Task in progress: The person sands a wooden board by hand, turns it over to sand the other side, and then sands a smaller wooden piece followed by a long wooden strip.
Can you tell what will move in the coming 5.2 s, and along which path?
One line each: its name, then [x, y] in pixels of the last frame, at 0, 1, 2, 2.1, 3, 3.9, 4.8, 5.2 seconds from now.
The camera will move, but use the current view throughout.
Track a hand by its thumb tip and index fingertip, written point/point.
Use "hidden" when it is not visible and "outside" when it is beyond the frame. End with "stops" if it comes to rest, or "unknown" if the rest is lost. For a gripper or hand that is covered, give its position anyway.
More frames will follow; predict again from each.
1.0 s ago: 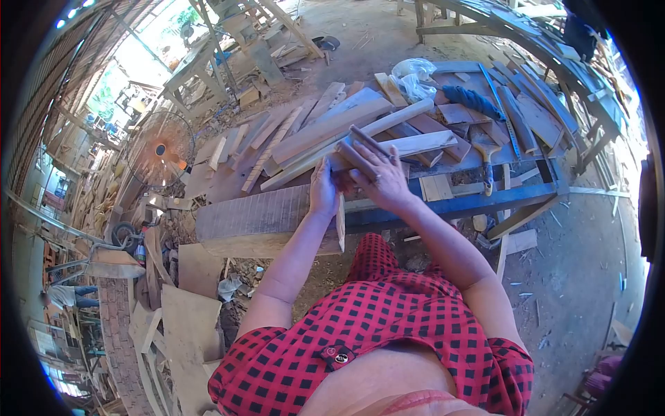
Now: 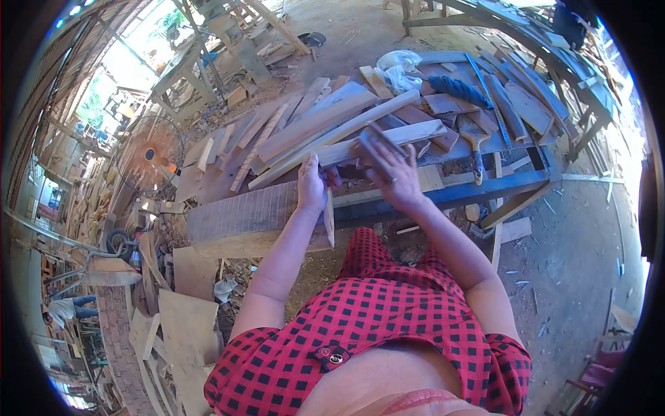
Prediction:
long pale wooden strip: [389, 138] [379, 142] [404, 140] [388, 144] [394, 144] [387, 144] [380, 142] [384, 138]
dark sanding block: [378, 142] [401, 131] [375, 140] [421, 123] [450, 127] [467, 126] [426, 132] [367, 140]
left hand: [310, 153]/[328, 154] [325, 155]/[331, 157] [335, 165]/[334, 157] [335, 164]/[333, 158] [337, 164]/[335, 157] [334, 162]/[332, 156] [314, 152]/[324, 151] [310, 151]/[323, 153]
right hand: [370, 174]/[366, 146] [395, 147]/[399, 123] [366, 167]/[360, 136] [411, 140]/[413, 115] [434, 140]/[439, 116] [457, 127]/[462, 113] [413, 152]/[418, 126] [356, 167]/[358, 133]

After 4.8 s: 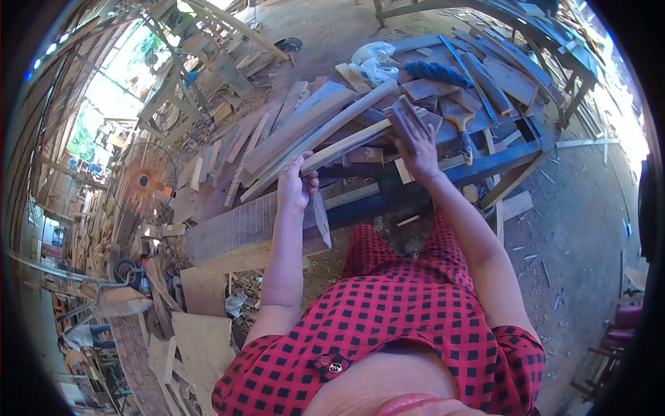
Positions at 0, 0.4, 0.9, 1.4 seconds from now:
long pale wooden strip: [362, 137] [365, 133] [356, 136] [348, 139]
dark sanding block: [406, 120] [346, 137] [410, 104] [367, 117]
left hand: [297, 157]/[307, 155] [293, 157]/[307, 156] [288, 157]/[305, 157] [284, 158]/[307, 159]
right hand: [396, 142]/[397, 115] [340, 166]/[336, 132] [397, 118]/[403, 96] [353, 136]/[359, 106]

